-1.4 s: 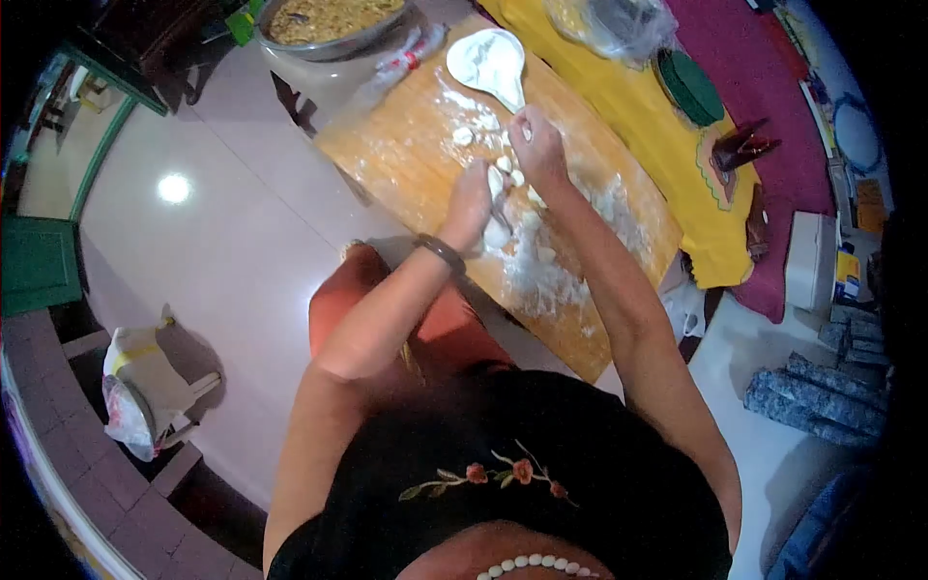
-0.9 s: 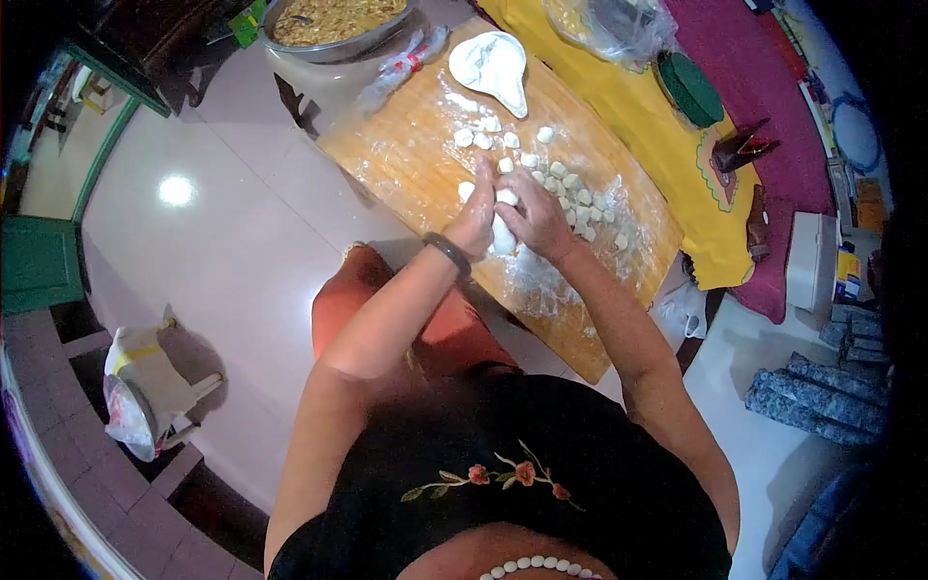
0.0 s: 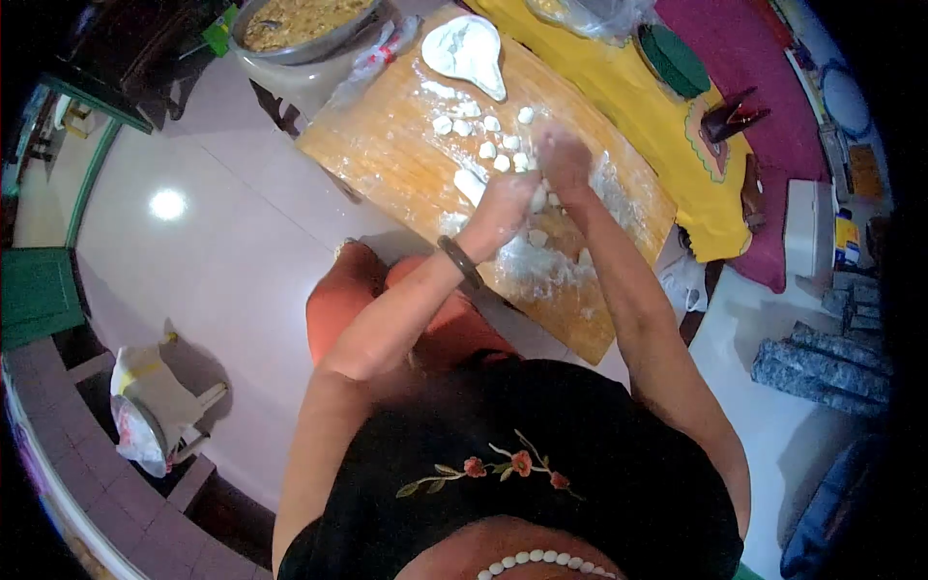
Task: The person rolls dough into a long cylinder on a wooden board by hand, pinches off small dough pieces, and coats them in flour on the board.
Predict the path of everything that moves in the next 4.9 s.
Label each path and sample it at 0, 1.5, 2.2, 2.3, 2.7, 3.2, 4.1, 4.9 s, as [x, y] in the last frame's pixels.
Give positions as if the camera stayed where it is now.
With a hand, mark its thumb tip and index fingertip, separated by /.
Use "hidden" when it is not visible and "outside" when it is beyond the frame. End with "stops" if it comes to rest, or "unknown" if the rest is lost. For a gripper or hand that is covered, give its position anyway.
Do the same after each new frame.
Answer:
long white dough roll: [522, 206] [519, 208] [505, 215] [515, 212] [509, 219] [511, 201] stops
left hand: [536, 191]/[529, 189] [529, 177]/[524, 178] [498, 157]/[524, 173] [508, 169]/[521, 199] [515, 171]/[522, 200] [510, 157]/[526, 181] stops
right hand: [539, 137]/[547, 138] [550, 129]/[554, 126] [507, 200]/[514, 182] [515, 193]/[523, 178] [518, 178]/[520, 174] [590, 146]/[592, 142] [520, 192]/[529, 181] [508, 175]/[521, 171]

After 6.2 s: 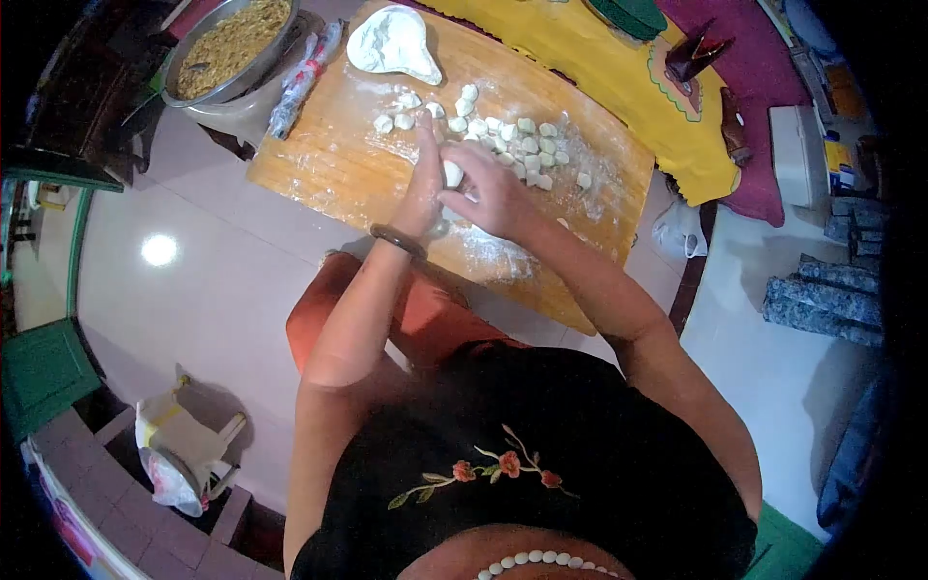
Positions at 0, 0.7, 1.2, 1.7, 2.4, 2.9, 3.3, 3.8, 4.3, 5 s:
long white dough roll: [451, 181] [455, 184] [455, 201] [454, 186] [438, 192] [450, 203] [457, 212] [422, 176] [425, 177] [446, 201]
left hand: [420, 127]/[440, 115] [436, 132]/[468, 151] [432, 134]/[469, 161] [462, 162]/[450, 163] [399, 135]/[438, 130] [425, 141]/[465, 166] [445, 148]/[465, 166] [393, 136]/[430, 143] [382, 131]/[414, 122] [441, 144]/[473, 161]
right hand: [447, 183]/[450, 151] [442, 160]/[450, 144] [439, 158]/[447, 148] [441, 120]/[453, 119] [435, 181]/[428, 156] [438, 168]/[445, 157] [446, 152]/[448, 150] [446, 144]/[440, 127] [454, 180]/[447, 148] [441, 177]/[453, 163]

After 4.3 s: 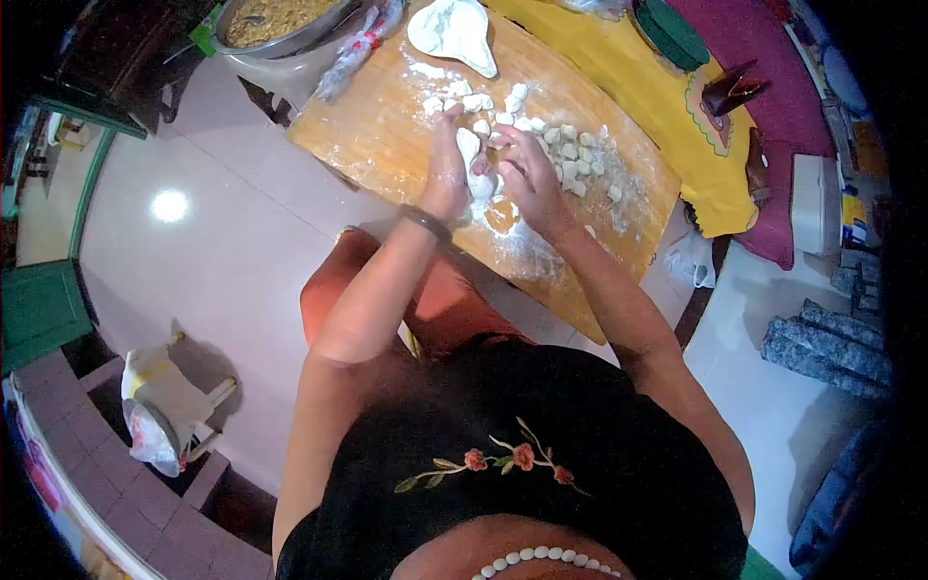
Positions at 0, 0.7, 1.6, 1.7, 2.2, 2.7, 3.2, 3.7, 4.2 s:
long white dough roll: [473, 162] [490, 189] [472, 160] [473, 164] [481, 184] [482, 187] [460, 155] [455, 186] [468, 183]
left hand: [439, 110]/[469, 108] [493, 133]/[518, 156] [454, 115]/[489, 135] [451, 119]/[485, 133] [470, 116]/[494, 120] [485, 141]/[503, 166] [443, 115]/[478, 141] [431, 109]/[464, 115] [459, 123]/[490, 145]
right hand: [502, 169]/[500, 137] [491, 164]/[504, 153] [538, 162]/[538, 143] [545, 166]/[546, 148] [479, 182]/[488, 150] [483, 149]/[487, 145] [476, 117]/[485, 95] [455, 169]/[454, 138] [461, 146]/[466, 143]

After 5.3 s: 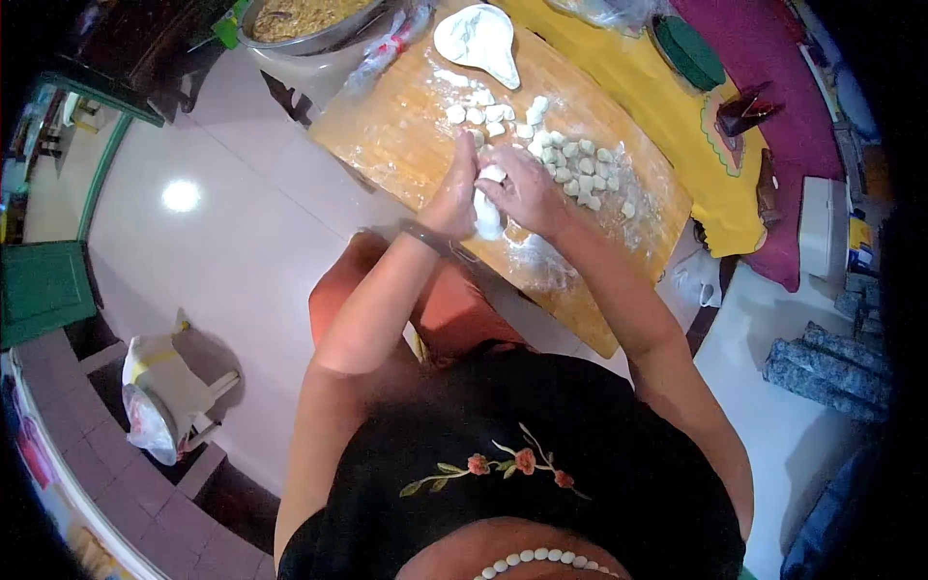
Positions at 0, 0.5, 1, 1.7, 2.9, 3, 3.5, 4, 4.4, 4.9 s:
long white dough roll: [487, 204] [503, 205] [467, 179] [501, 220] [615, 231] [576, 215] [586, 303] [588, 310] [616, 266] [589, 293]
left hand: [460, 131]/[509, 143] [503, 155]/[517, 169] [445, 137]/[480, 150] [487, 144]/[531, 167] [627, 205]/[617, 202] [576, 177]/[597, 203] [597, 239]/[615, 264] [608, 266]/[605, 291] [623, 251]/[616, 249] [605, 233]/[613, 247]
right hand: [480, 184]/[488, 161] [502, 159]/[509, 157] [515, 151]/[522, 136] [499, 197]/[509, 176] [620, 209]/[625, 204] [631, 212]/[636, 207] [594, 284]/[600, 270] [609, 278]/[610, 274] [635, 225]/[636, 225] [596, 277]/[604, 263]

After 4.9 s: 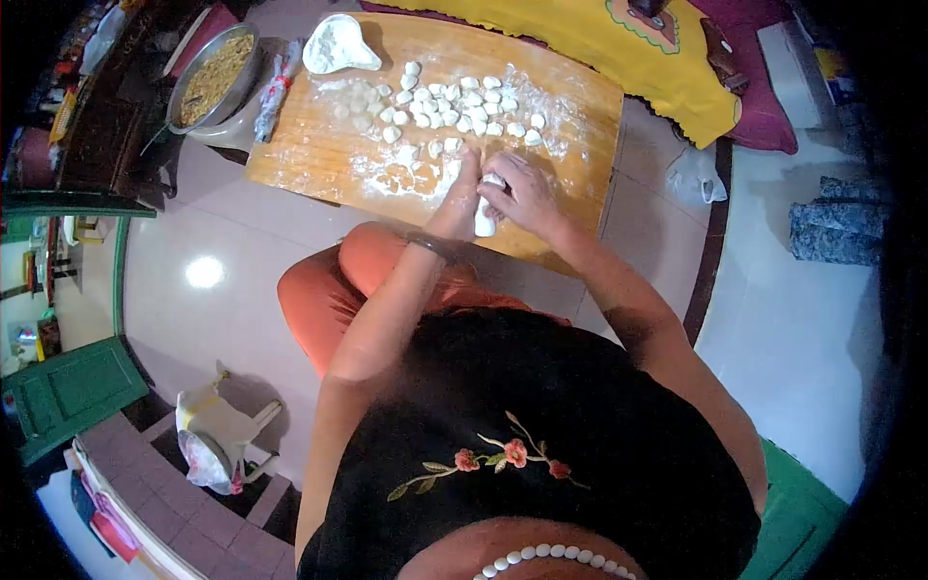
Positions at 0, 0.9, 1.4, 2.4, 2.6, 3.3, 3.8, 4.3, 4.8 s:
long white dough roll: [486, 207] [476, 159] [477, 204] [435, 163] [448, 174] [453, 199] [461, 204] [444, 157] [463, 185]
left hand: [466, 144]/[505, 156] [465, 136]/[477, 154] [459, 151]/[499, 165] [417, 143]/[442, 144] [421, 141]/[444, 146] [434, 161]/[463, 187] [456, 178]/[475, 191] [440, 135]/[452, 147] [439, 153]/[474, 159]
right hand: [480, 189]/[489, 173] [493, 133]/[497, 128] [477, 193]/[474, 179] [488, 134]/[489, 111] [487, 139]/[489, 119] [445, 182]/[451, 171] [448, 193]/[456, 180] [510, 132]/[520, 118] [464, 184]/[463, 165]

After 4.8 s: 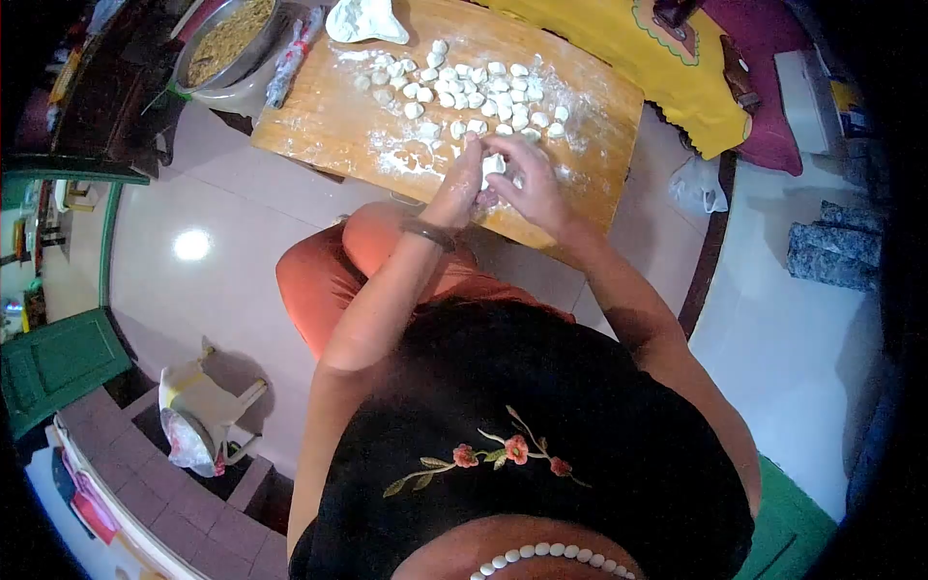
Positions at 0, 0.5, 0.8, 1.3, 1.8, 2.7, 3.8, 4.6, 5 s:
long white dough roll: [492, 168] [494, 171] [495, 175] [500, 188] [445, 152] hidden hidden hidden hidden
left hand: [471, 132]/[502, 143] [480, 142]/[503, 173] [480, 147]/[507, 168] [499, 160]/[508, 181] [431, 120]/[458, 134] [397, 128]/[391, 127] [381, 118]/[375, 100] [360, 93]/[346, 86] [400, 74]/[382, 58]
right hand: [495, 166]/[496, 147] [479, 176]/[491, 160] [477, 176]/[488, 162] [503, 158]/[504, 161] [560, 139]/[557, 133] [552, 125]/[557, 122] [351, 13]/[353, 2] outside/[421, 0] outside

